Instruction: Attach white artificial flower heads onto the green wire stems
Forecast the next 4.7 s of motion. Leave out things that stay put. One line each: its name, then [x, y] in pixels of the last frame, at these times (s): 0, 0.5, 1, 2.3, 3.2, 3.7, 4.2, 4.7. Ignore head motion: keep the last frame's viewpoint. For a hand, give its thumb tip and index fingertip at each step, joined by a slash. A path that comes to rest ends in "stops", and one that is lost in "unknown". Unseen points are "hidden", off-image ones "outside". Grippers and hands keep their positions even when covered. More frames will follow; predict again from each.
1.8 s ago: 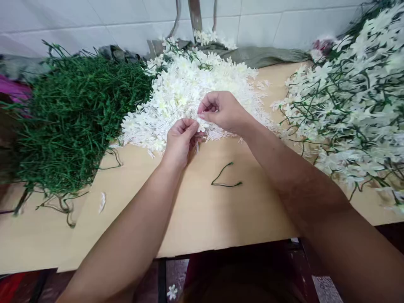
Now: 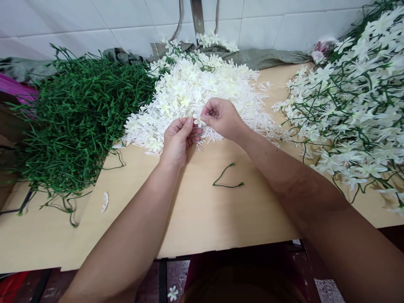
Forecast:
forked green wire stem: [220, 178] [220, 178] [220, 178] [215, 160] [212, 160] [214, 160] [212, 160] [216, 158]
white artificial flower head: [199, 120] [200, 124] [200, 127] [228, 134] [225, 140] stops
left hand: [199, 115]/[193, 123] [202, 122]/[196, 127] [203, 121]/[196, 127] [223, 146]/[223, 140] [221, 144]/[222, 146] [221, 146]/[222, 148] [223, 144]/[222, 148] [224, 140]/[221, 149]
right hand: [202, 118]/[202, 117] [204, 118]/[203, 120] [204, 121]/[201, 123] [227, 138]/[234, 133] [226, 140]/[230, 138] [225, 142]/[227, 142] stops

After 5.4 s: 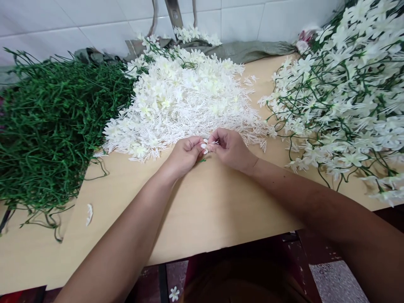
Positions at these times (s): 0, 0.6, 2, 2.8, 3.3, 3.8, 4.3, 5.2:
forked green wire stem: [202, 160] [198, 164] [184, 161] stops
white artificial flower head: [206, 146] [208, 144] [207, 158] stops
white artificial flower head: hidden hidden hidden hidden [161, 104] [173, 103] [185, 129] [185, 129]
left hand: [215, 144]/[202, 154] [216, 142]/[205, 154] [201, 135]/[202, 149] [193, 133]/[196, 144] [191, 135]/[192, 146] [174, 121]/[178, 126] [186, 125]/[181, 125] [186, 125]/[181, 126]
right hand: [206, 146]/[211, 146] [208, 143]/[212, 142] [184, 94]/[184, 96] [162, 106]/[159, 105] [166, 106]/[162, 107] [174, 100]/[172, 104] [196, 116]/[188, 120] [188, 126]/[188, 131]

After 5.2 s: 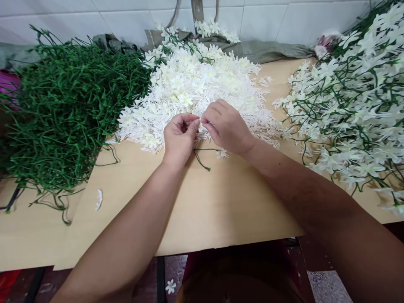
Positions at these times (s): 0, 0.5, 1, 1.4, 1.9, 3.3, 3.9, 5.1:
forked green wire stem: [197, 155] [197, 155] [197, 155] [197, 155] [194, 155] [188, 149] stops
white artificial flower head: [223, 153] [223, 153] [223, 153] [223, 153] [223, 153] [211, 153] [211, 150] [210, 155]
white artificial flower head: [201, 124] [200, 126] [201, 119] [201, 121] [211, 108] [202, 129] stops
left hand: [202, 120]/[197, 120] [202, 119]/[196, 120] [202, 119]/[195, 116] [206, 118]/[197, 122] [210, 169]/[207, 161] [199, 131]/[197, 141] [198, 128]/[195, 139] [202, 131]/[189, 143]
right hand: [204, 120]/[203, 125] [202, 124]/[202, 129] [202, 118]/[208, 116] [198, 122]/[204, 115] [199, 104]/[213, 107] [196, 126]/[206, 128] [191, 126]/[204, 126] [189, 129]/[203, 130]

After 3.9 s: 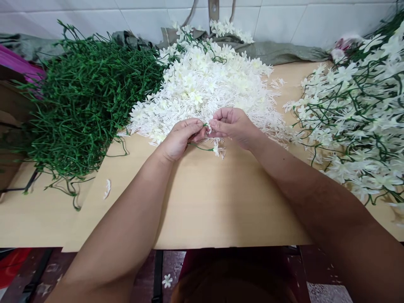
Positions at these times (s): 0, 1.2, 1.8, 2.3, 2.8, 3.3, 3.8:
forked green wire stem: [196, 146] [196, 147] [198, 149] [203, 147] [204, 142] stops
white artificial flower head: [218, 149] [216, 154] [218, 154] [222, 150] [221, 142] [221, 142] [224, 144]
left hand: [207, 127]/[203, 137] [211, 129]/[197, 141] [214, 131]/[201, 142] [217, 126]/[204, 138] [216, 118]/[205, 135] stops
right hand: [201, 124]/[213, 125] [199, 126]/[212, 129] [204, 130]/[211, 131] [206, 124]/[214, 127] [210, 123]/[213, 122] [204, 122]/[216, 122] [205, 124]/[214, 126]

